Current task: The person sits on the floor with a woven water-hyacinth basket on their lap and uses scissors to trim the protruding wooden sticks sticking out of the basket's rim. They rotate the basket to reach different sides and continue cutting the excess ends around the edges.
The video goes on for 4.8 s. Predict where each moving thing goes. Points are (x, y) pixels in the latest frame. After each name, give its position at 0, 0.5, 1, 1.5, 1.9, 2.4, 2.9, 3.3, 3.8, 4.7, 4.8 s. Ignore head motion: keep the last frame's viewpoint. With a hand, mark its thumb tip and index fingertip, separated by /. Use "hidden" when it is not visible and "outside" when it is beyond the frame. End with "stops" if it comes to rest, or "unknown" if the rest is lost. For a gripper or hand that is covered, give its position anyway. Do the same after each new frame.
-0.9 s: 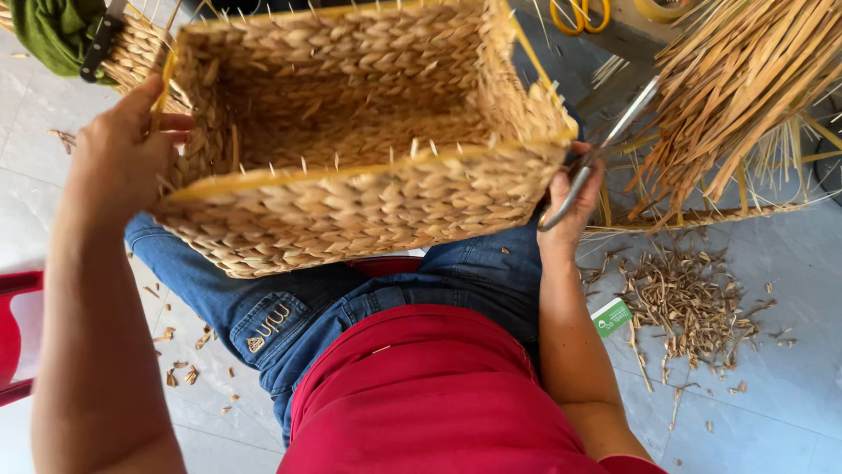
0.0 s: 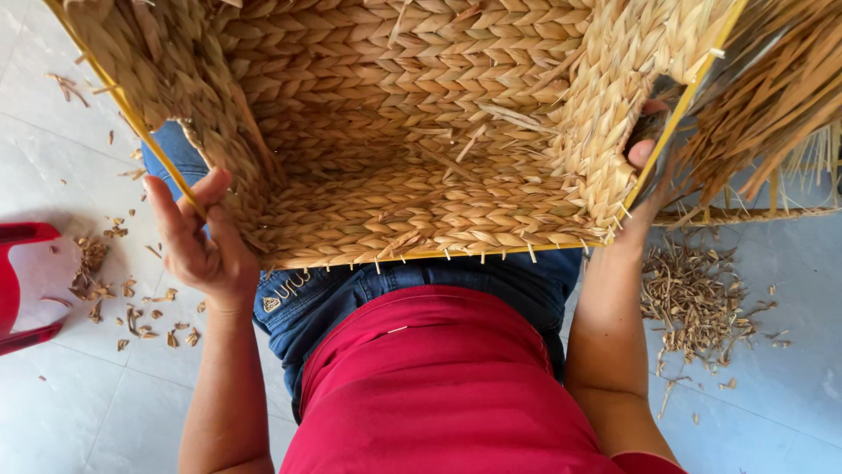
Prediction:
woven water-hyacinth basket with yellow rim: (401, 125) (414, 133) (404, 119) (396, 117) (396, 116) (386, 120) (390, 120) (382, 120) stops
large metal scissors: (671, 145) (661, 152) (622, 115) (632, 126) (589, 132) (582, 132) (583, 127) (588, 138) (568, 195) (572, 202) (591, 191)
left hand: (206, 207)/(144, 176) (206, 189)/(234, 195) (212, 162)/(239, 171) (214, 138)/(236, 158) (217, 141)/(241, 158) (234, 161)/(252, 178) (345, 168)/(351, 160) (484, 176)/(482, 162) (503, 158)/(498, 155) (487, 133)/(484, 132) (478, 132)/(477, 130)
right hand: (646, 145)/(646, 103) (625, 156)/(647, 118) (588, 129)/(604, 108) (591, 138)/(611, 123) (556, 153)/(589, 124) (553, 145)/(583, 113) (556, 145)/(582, 115) (561, 164)/(590, 128) (576, 234)/(582, 185) (577, 236)/(583, 196) (588, 233)/(596, 190)

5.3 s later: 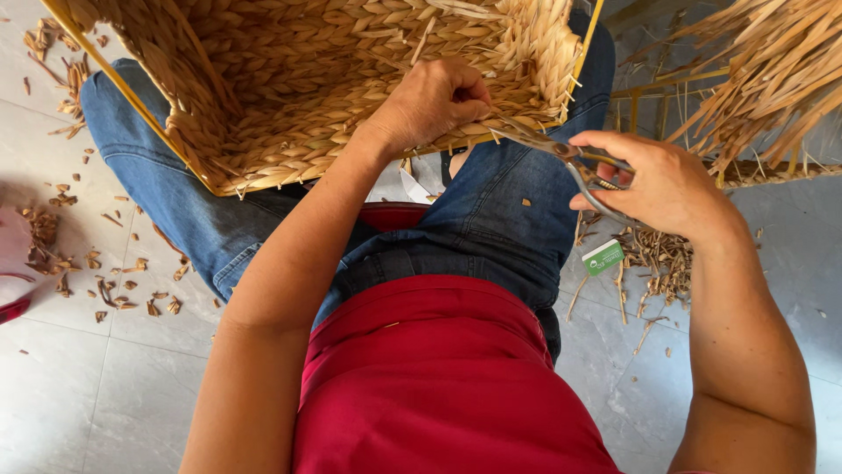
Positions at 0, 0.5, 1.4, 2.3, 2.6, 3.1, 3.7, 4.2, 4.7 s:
large metal scissors: (566, 153) (532, 149) (485, 105) (541, 99) (541, 101) (538, 105) (533, 107) (526, 118) (517, 111)
left hand: (483, 109)/(483, 104) (470, 66)/(465, 67) (415, 64)/(418, 53) (430, 48)/(423, 44) (468, 65)/(462, 57) (461, 73)/(454, 66) (484, 78)/(478, 70) (479, 68)/(475, 63) (485, 68)/(474, 62)
right hand: (572, 209)/(576, 140) (554, 186)/(546, 137) (499, 145)/(501, 93) (529, 126)/(546, 85) (531, 132)/(552, 90) (528, 141)/(549, 95) (524, 143)/(544, 96) (532, 147)/(531, 114) (529, 130)/(521, 105)

